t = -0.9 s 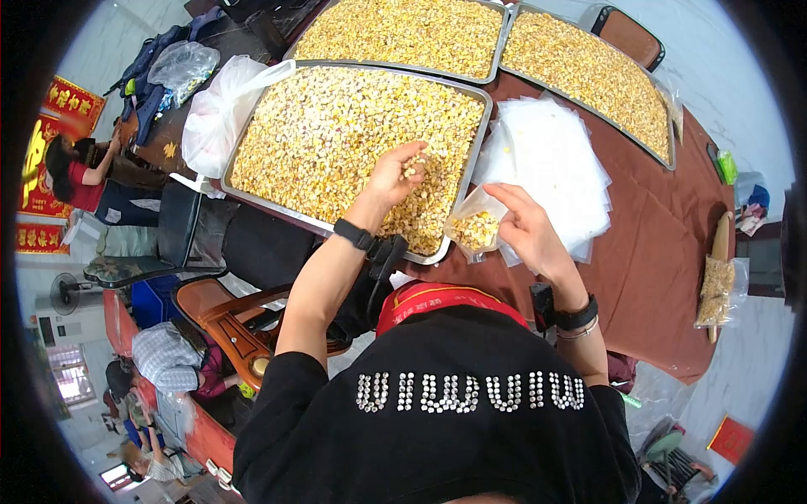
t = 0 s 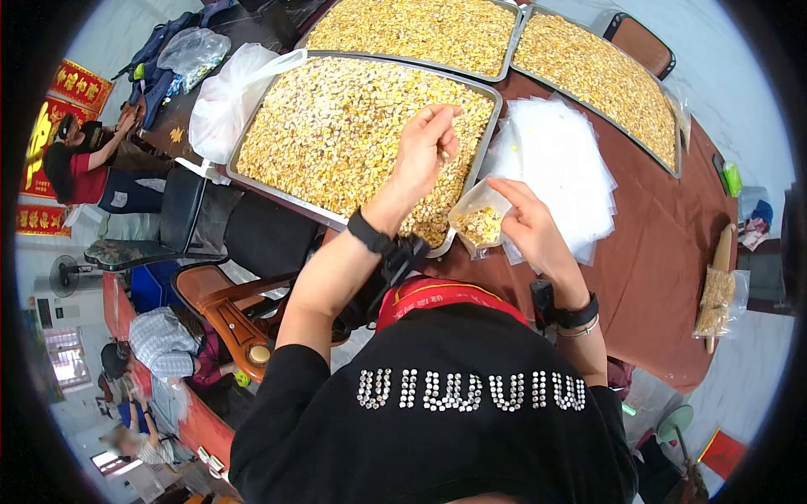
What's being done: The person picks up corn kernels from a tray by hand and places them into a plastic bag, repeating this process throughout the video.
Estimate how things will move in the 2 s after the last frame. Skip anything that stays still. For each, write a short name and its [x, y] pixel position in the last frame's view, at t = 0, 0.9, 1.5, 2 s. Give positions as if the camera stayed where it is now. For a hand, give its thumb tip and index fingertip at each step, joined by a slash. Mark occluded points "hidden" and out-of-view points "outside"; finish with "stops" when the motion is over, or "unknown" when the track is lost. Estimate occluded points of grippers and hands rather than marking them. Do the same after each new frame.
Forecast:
handful of corn kernels: [445, 152] [422, 169] [466, 180] [464, 131]
left hand: [443, 108]/[457, 110] [431, 146]/[436, 149] [463, 130]/[477, 155] [450, 104]/[460, 130]
right hand: [510, 221]/[493, 184] [501, 258]/[501, 241] [485, 258]/[490, 245] [491, 257]/[496, 250]

